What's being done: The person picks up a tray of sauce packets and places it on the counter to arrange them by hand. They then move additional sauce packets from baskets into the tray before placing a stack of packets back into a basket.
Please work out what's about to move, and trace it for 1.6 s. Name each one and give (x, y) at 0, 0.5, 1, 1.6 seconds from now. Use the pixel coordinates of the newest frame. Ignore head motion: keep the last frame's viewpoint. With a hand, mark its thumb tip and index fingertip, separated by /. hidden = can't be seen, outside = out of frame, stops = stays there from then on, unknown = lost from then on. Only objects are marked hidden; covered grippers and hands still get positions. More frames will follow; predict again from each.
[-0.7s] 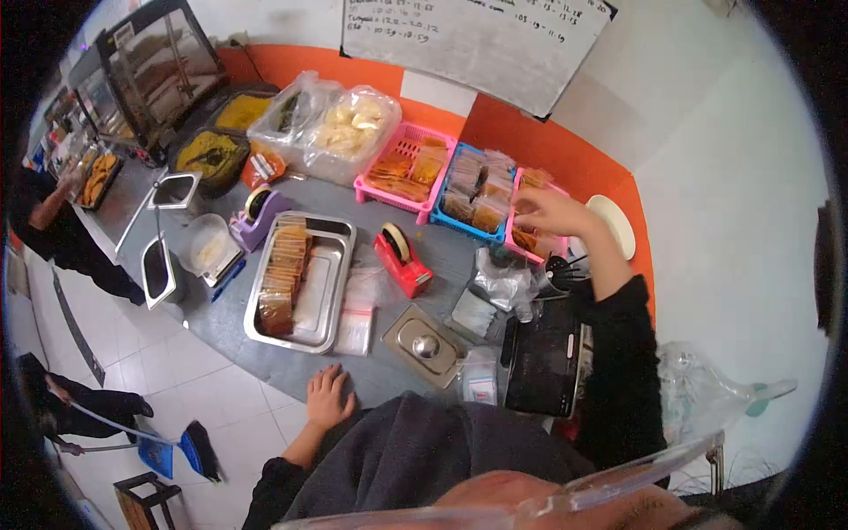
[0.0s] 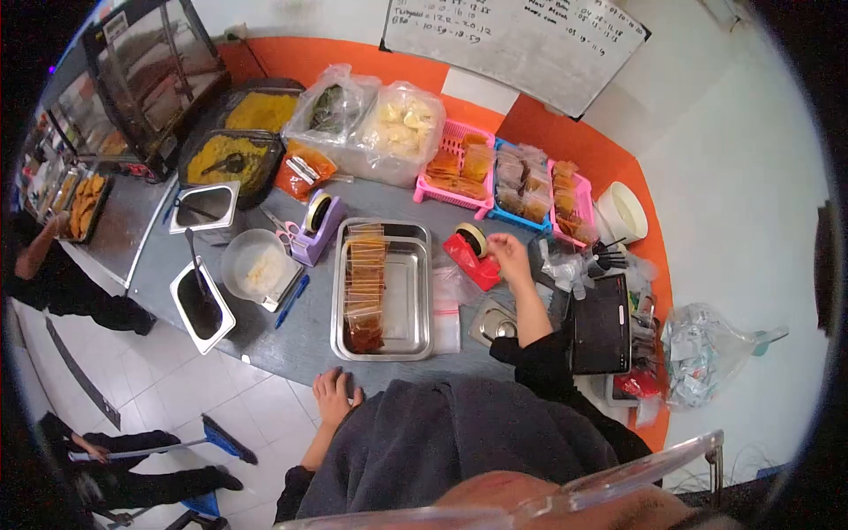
left hand: (355, 389)/(345, 374) (345, 391)/(341, 386) (341, 396)/(337, 393) (343, 397)/(339, 397)
right hand: (489, 244)/(488, 237) (476, 186)/(480, 178) (474, 187)/(472, 163) (447, 166)/(445, 155)

